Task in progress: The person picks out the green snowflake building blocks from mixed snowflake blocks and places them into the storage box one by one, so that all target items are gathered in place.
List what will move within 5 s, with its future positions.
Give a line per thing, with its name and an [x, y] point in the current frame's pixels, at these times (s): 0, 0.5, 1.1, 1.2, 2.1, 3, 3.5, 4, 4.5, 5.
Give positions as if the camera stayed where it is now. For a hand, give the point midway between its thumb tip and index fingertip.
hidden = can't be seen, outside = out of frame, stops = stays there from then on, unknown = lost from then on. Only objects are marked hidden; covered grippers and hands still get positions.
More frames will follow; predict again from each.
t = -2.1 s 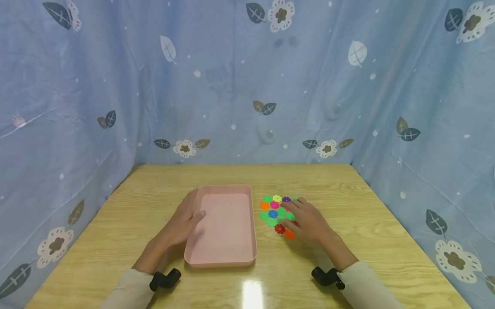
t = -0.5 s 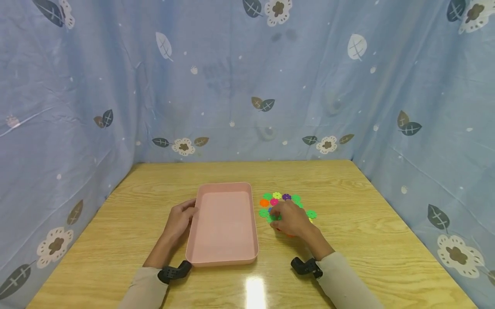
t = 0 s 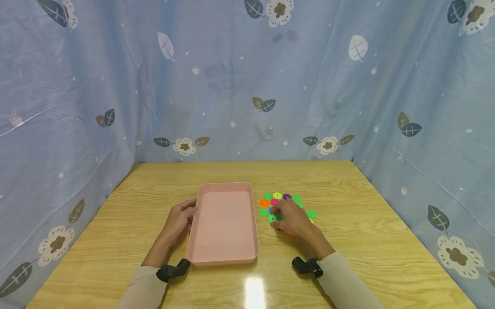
green snowflake block: [271, 219] [271, 219] [268, 218] [267, 218] [233, 216] [205, 234] [203, 237] [201, 240] stops
right hand: [272, 222] [272, 220] [269, 216] [268, 215] [235, 215] [206, 234] [204, 236] [202, 240] [201, 242] [202, 236]

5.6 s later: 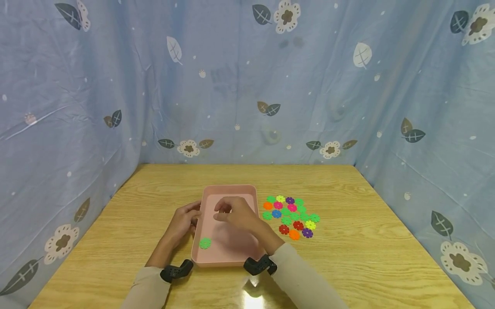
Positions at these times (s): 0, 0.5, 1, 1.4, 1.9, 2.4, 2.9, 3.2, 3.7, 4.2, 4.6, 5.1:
green snowflake block: [267, 215] [267, 215] [267, 215] [267, 215] [267, 215] [267, 215] [268, 218] [267, 219] [267, 221] [266, 212] [250, 212] [234, 223]
right hand: [215, 216] [232, 204] [250, 199] [262, 203] [268, 216] [268, 217] [268, 218] [268, 221] [270, 217] [267, 208] [252, 211] [236, 223]

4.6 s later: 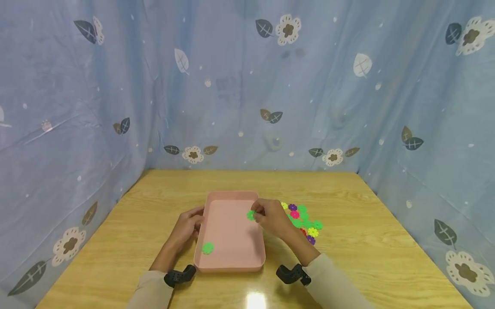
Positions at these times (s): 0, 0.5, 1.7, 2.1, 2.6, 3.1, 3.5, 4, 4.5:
green snowflake block: [251, 215] [236, 226] [223, 248] stops
right hand: [253, 215] [238, 227] [227, 246] [224, 246] [223, 246] [224, 246] [224, 245] [234, 227] [255, 206]

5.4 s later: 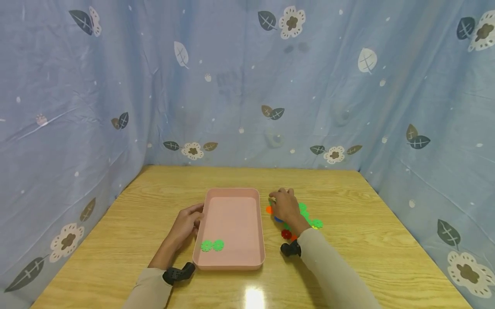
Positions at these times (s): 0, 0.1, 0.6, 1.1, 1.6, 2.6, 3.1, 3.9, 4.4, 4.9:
green snowflake block: [273, 201] [273, 201] [272, 203] [273, 200] [265, 193] [239, 216] [232, 234] [228, 240] [229, 245] [228, 245]
right hand: [271, 200] [271, 202] [273, 204] [273, 203] [265, 192] [241, 215] [234, 231] [230, 239] [230, 243] [229, 244]

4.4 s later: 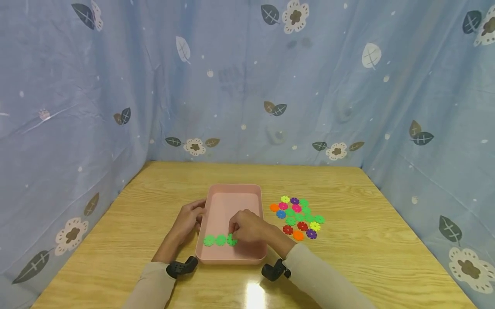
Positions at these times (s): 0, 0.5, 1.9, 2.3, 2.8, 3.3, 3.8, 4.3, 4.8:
right hand: [233, 239] [232, 239] [233, 234] [240, 221] [253, 208] [269, 203] [281, 205] [288, 211] [290, 215]

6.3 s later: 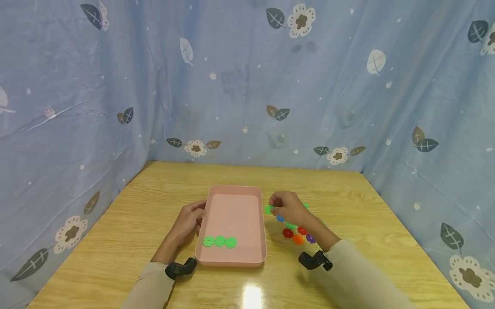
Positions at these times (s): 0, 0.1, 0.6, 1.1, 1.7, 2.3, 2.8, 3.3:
green snowflake block: [268, 209] [265, 209] [251, 224] [246, 236] [245, 242] stops
right hand: [272, 210] [268, 211] [254, 224] [247, 233] [246, 242] [244, 241] stops

